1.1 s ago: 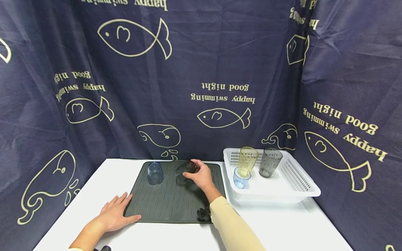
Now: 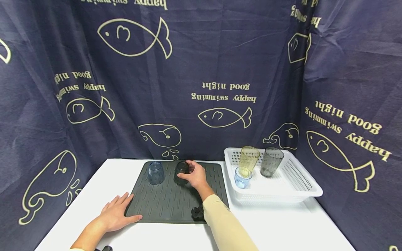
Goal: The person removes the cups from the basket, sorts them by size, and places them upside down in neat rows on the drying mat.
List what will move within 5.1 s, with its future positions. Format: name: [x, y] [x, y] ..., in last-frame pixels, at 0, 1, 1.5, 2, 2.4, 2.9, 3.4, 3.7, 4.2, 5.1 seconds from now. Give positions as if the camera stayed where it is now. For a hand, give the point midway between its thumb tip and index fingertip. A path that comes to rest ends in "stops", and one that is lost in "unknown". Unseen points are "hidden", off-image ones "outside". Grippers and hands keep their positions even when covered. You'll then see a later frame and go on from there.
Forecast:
right hand: [182, 169] [180, 170] [181, 172] [187, 175] [192, 180] [199, 188] [207, 196] [213, 199] [228, 198] [250, 182]

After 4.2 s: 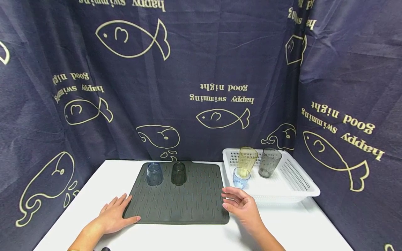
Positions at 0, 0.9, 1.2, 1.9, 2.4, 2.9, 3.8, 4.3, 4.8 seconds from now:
left hand: [134, 208] [134, 208] [134, 208] [134, 207] [140, 206] [153, 203] [166, 201] [173, 199] unknown
right hand: [226, 198] [248, 182] [250, 178] [254, 172] [253, 171] [251, 171] [246, 175] [245, 177] [244, 179]

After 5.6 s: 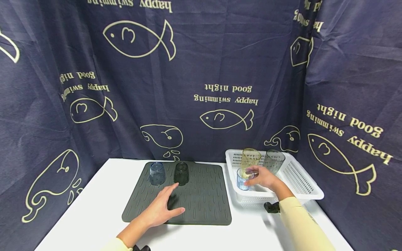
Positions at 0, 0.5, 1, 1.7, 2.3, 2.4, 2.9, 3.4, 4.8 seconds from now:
short blue cup: [245, 179] [246, 176] [245, 175] [238, 175] [232, 176] [230, 176] [223, 182] [217, 186] [211, 187]
left hand: [181, 197] [182, 196] [187, 195] [195, 191] [202, 187] [203, 186] [206, 186] [207, 186] [202, 188]
right hand: [246, 179] [247, 174] [246, 172] [238, 174] [232, 177] [230, 178] [221, 184] [216, 187] [214, 188]

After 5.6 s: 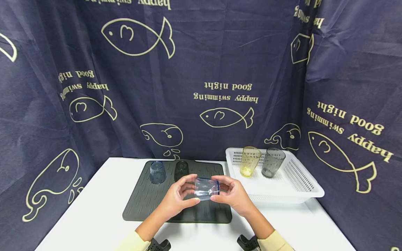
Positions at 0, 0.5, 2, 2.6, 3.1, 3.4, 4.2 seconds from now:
short blue cup: [207, 189] [203, 180] [203, 173] [206, 173] stops
left hand: [199, 189] [188, 190] [142, 206] [138, 206] unknown
right hand: [212, 189] [209, 181] [206, 172] [208, 169] stops

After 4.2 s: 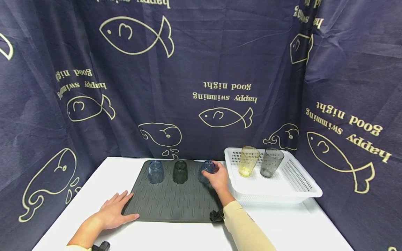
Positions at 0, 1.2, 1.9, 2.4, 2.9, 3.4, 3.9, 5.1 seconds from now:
right hand: [207, 168] [206, 169] [206, 170] [208, 172] [210, 176] [211, 183] [218, 189] [270, 167]

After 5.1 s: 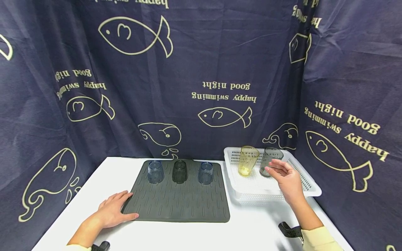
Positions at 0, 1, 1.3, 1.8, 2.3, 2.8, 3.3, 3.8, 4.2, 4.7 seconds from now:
right hand: [269, 166] [278, 153] [278, 153] [279, 154] [279, 154] [277, 157] [275, 159] [273, 156] [276, 152] [276, 151]

